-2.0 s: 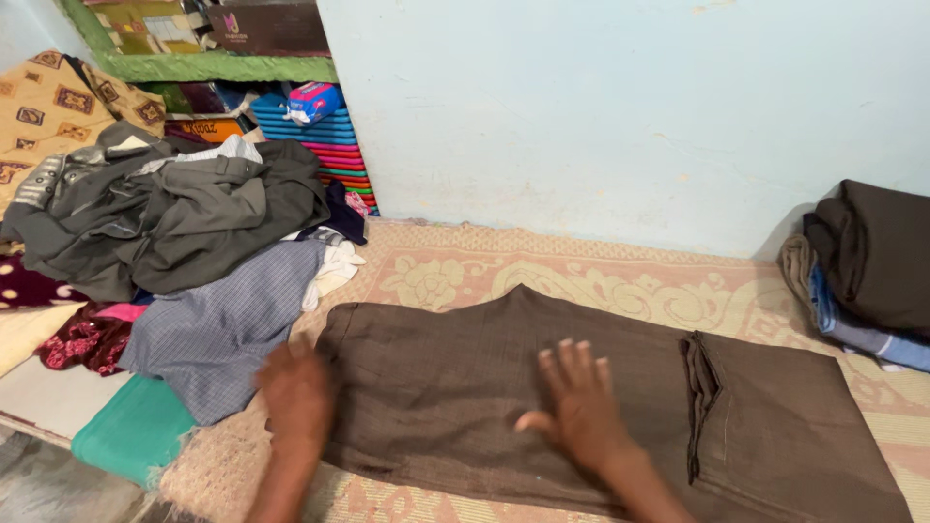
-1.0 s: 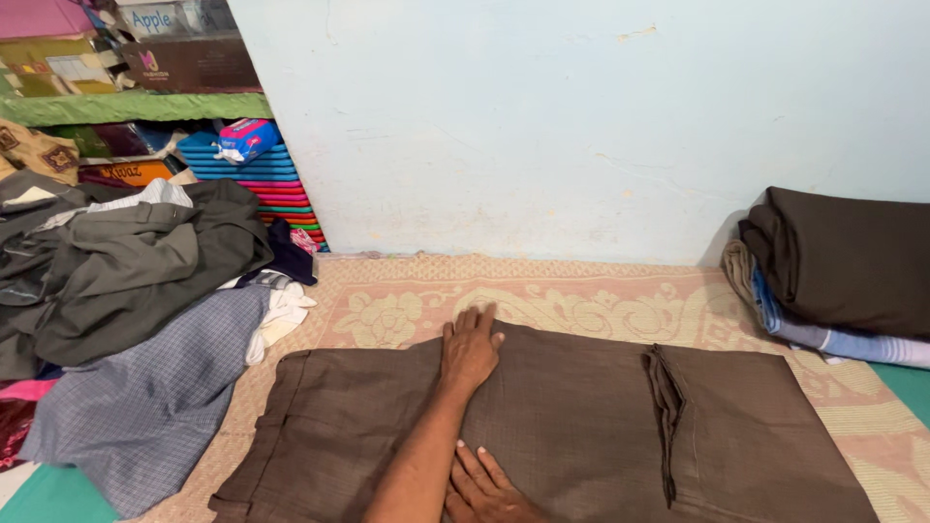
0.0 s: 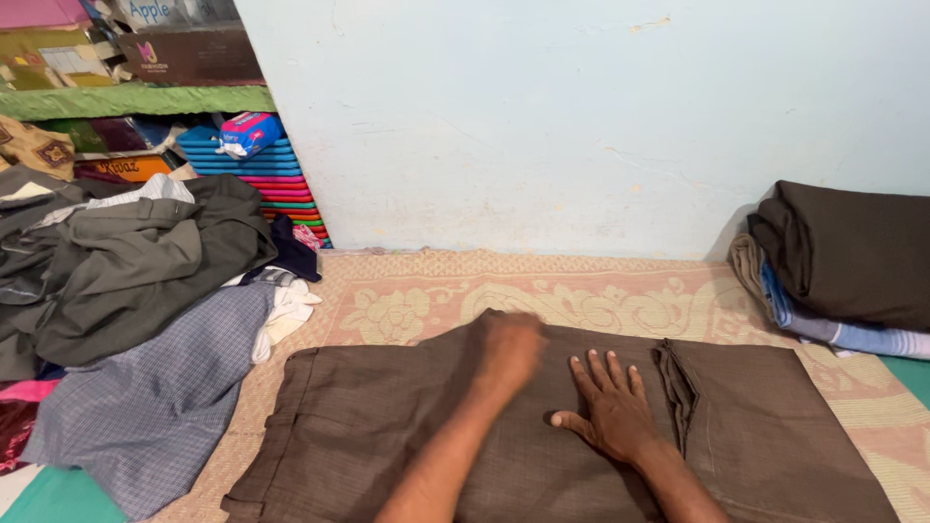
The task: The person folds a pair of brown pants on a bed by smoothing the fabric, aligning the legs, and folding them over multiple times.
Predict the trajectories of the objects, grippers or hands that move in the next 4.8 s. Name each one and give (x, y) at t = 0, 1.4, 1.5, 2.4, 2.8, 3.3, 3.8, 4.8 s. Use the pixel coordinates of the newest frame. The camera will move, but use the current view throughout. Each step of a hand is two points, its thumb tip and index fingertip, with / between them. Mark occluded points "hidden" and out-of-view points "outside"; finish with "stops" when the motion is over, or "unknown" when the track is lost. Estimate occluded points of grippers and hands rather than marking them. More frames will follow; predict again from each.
left hand: (541, 341)/(534, 334) (533, 400)/(522, 356) (499, 388)/(481, 348) (352, 456)/(310, 424) (251, 408)/(257, 410) (265, 405)/(278, 411) (272, 403)/(285, 405) (528, 385)/(517, 349)
right hand: (552, 420)/(576, 361) (574, 394)/(584, 358) (574, 394)/(585, 358) (533, 416)/(557, 365) stops

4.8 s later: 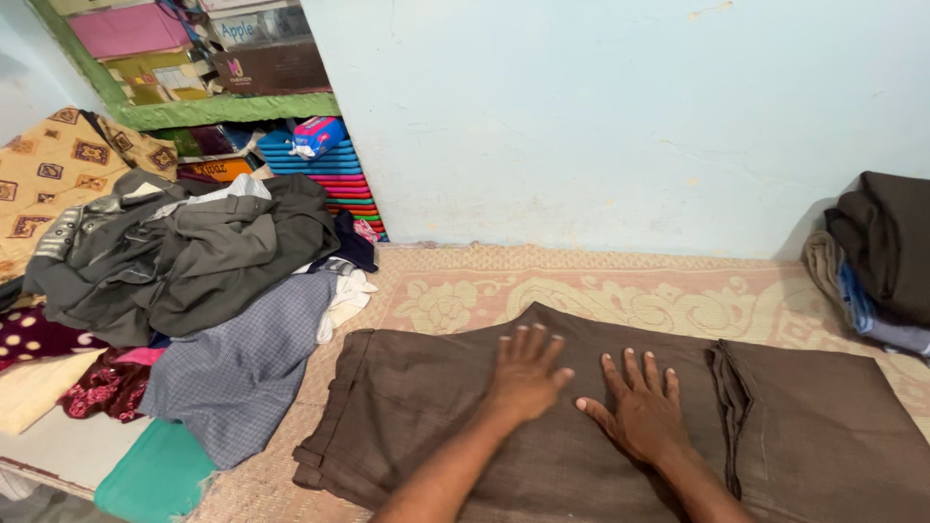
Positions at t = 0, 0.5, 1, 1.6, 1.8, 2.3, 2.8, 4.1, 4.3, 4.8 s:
brown pants: (581, 427) (581, 427) (581, 427) (581, 427) (581, 427) (595, 432) (590, 424) (600, 427) (603, 422) (608, 430)
left hand: (572, 377)/(562, 341) (445, 349)/(443, 316) (578, 345)/(557, 313) stops
right hand: (579, 404)/(607, 358) (575, 399)/(606, 355) (574, 400)/(605, 354) (576, 379)/(594, 345) (576, 367)/(591, 336) (715, 377)/(751, 338) (551, 484)/(572, 405) (706, 406)/(741, 361) (522, 474)/(552, 400) (741, 513)/(760, 436)

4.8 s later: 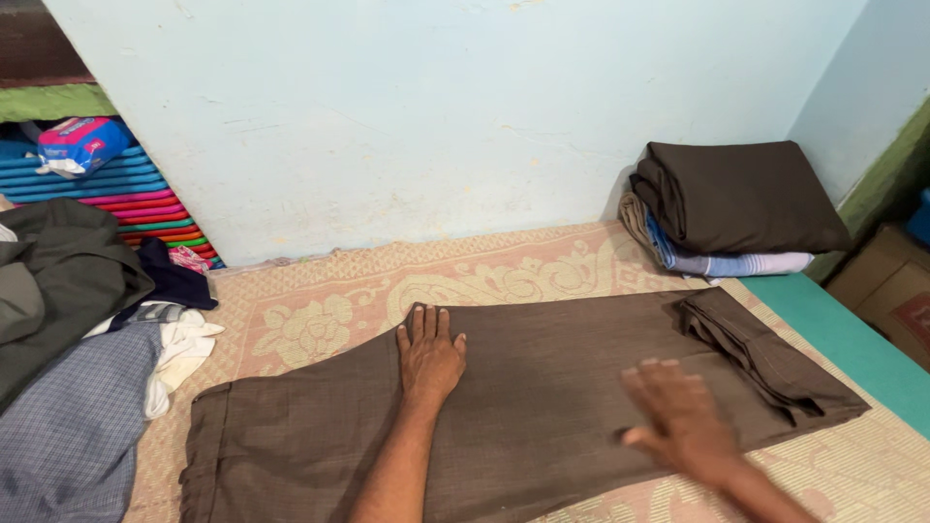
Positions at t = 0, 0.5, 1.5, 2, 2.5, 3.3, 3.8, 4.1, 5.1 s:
brown pants: (509, 407) (509, 406) (509, 406) (514, 406) (519, 408) (519, 408) (528, 412) (525, 410) (427, 435)
left hand: (462, 337)/(441, 310) (461, 338)/(440, 312) (461, 339)/(439, 311) (461, 337)/(439, 311) (461, 337)/(439, 310) (328, 417)/(290, 382) (234, 431)/(192, 458) (222, 427)/(181, 444) (296, 405)/(281, 406)
right hand: (625, 438)/(624, 369) (497, 407)/(515, 336) (469, 382)/(487, 317) (635, 338)/(640, 301) (483, 430)/(493, 354) (447, 445)/(467, 365) (453, 446)/(466, 369) (454, 447)/(464, 370) (449, 461)/(453, 383)

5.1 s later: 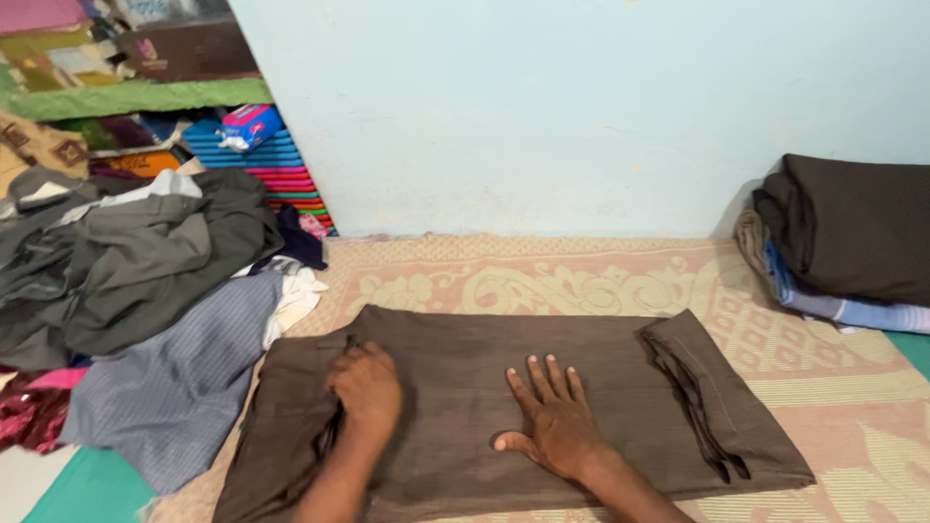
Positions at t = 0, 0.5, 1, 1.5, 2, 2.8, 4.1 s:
brown pants: (480, 414) (500, 405) (512, 409) (517, 409) (522, 408) stops
left hand: (374, 360)/(362, 358) (511, 348)/(499, 315) (507, 350)/(498, 321) (509, 350)/(498, 320) (508, 351)/(499, 321) (509, 351)/(500, 321) outside/(642, 500)
right hand: (496, 443)/(514, 371) (501, 430)/(530, 355) (667, 361)/(684, 312) (792, 356)/(839, 371) (810, 390)/(850, 409) (825, 415)/(814, 408) (805, 399)/(799, 366)

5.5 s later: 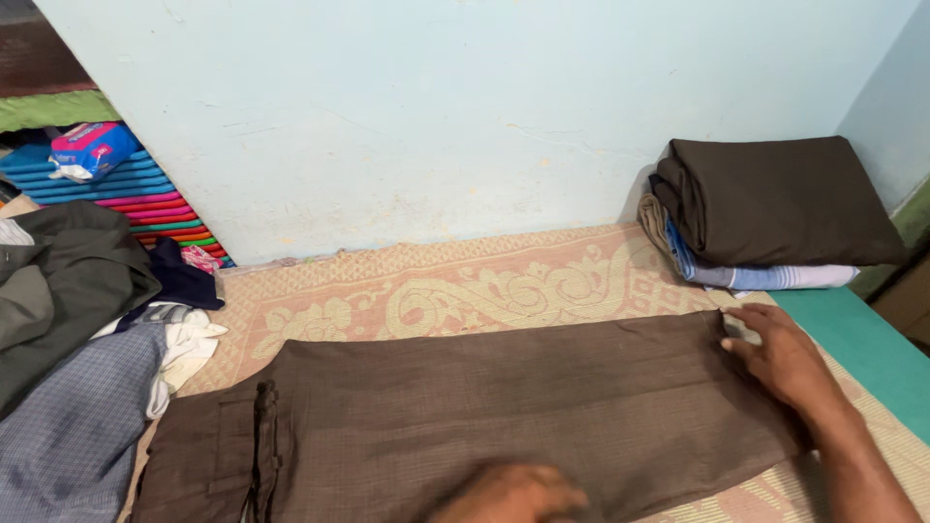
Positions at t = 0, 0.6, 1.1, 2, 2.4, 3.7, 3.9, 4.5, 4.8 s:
brown pants: (472, 429) (466, 425) (466, 425) (466, 425) (466, 425) (438, 429) (436, 430) (439, 432) (439, 422)
left hand: outside/(576, 506) (432, 384)/(406, 347) (387, 365)/(357, 339) (388, 366)/(359, 339) (387, 364)/(357, 339) (140, 456)/(95, 431) (129, 470)/(89, 449) (537, 436)/(541, 432) (309, 382)/(321, 380)
right hand: (721, 348)/(725, 314) (605, 394)/(604, 339) (625, 369)/(649, 317) (670, 350)/(691, 302) (524, 482)/(522, 395) (690, 405)/(721, 372) (734, 401)/(757, 387) (560, 404)/(544, 388) (664, 348)/(679, 331)

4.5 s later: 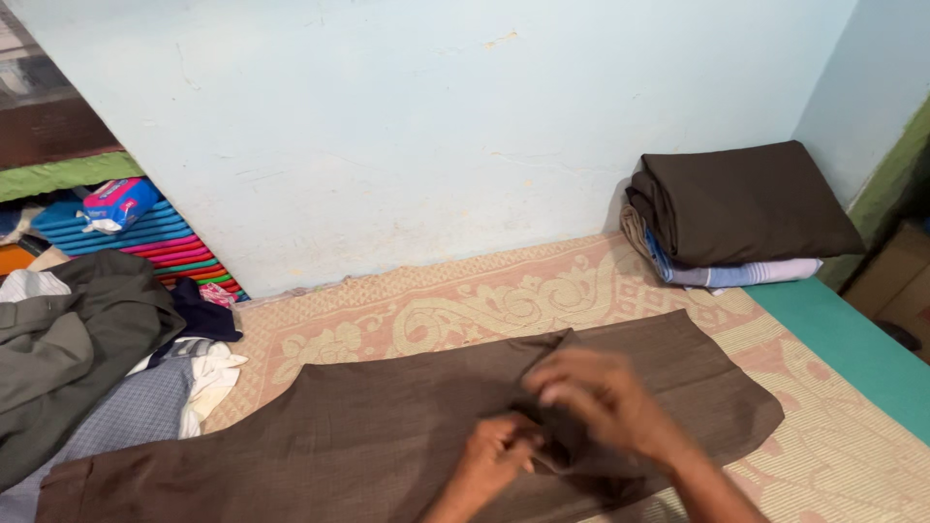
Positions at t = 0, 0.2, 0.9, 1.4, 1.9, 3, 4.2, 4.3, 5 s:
brown pants: (443, 439) (443, 431) (437, 437) (443, 445) (446, 445) (438, 447) (358, 357) (369, 376) (463, 432)
left hand: (534, 436)/(538, 431) (320, 400)/(331, 398) (316, 460)/(292, 433) (328, 487)/(328, 459) (342, 486)/(330, 459) (284, 464)/(284, 451) (135, 418)/(132, 420) (169, 414)/(163, 414) (413, 480)/(406, 451)
right hand: (548, 399)/(533, 385) (646, 345)/(660, 328) (690, 366)/(702, 326) (697, 337)/(690, 324) (711, 317)/(710, 315) (711, 319)/(710, 320) (707, 257)/(703, 264) (732, 300)/(723, 305) (712, 357)/(723, 349)

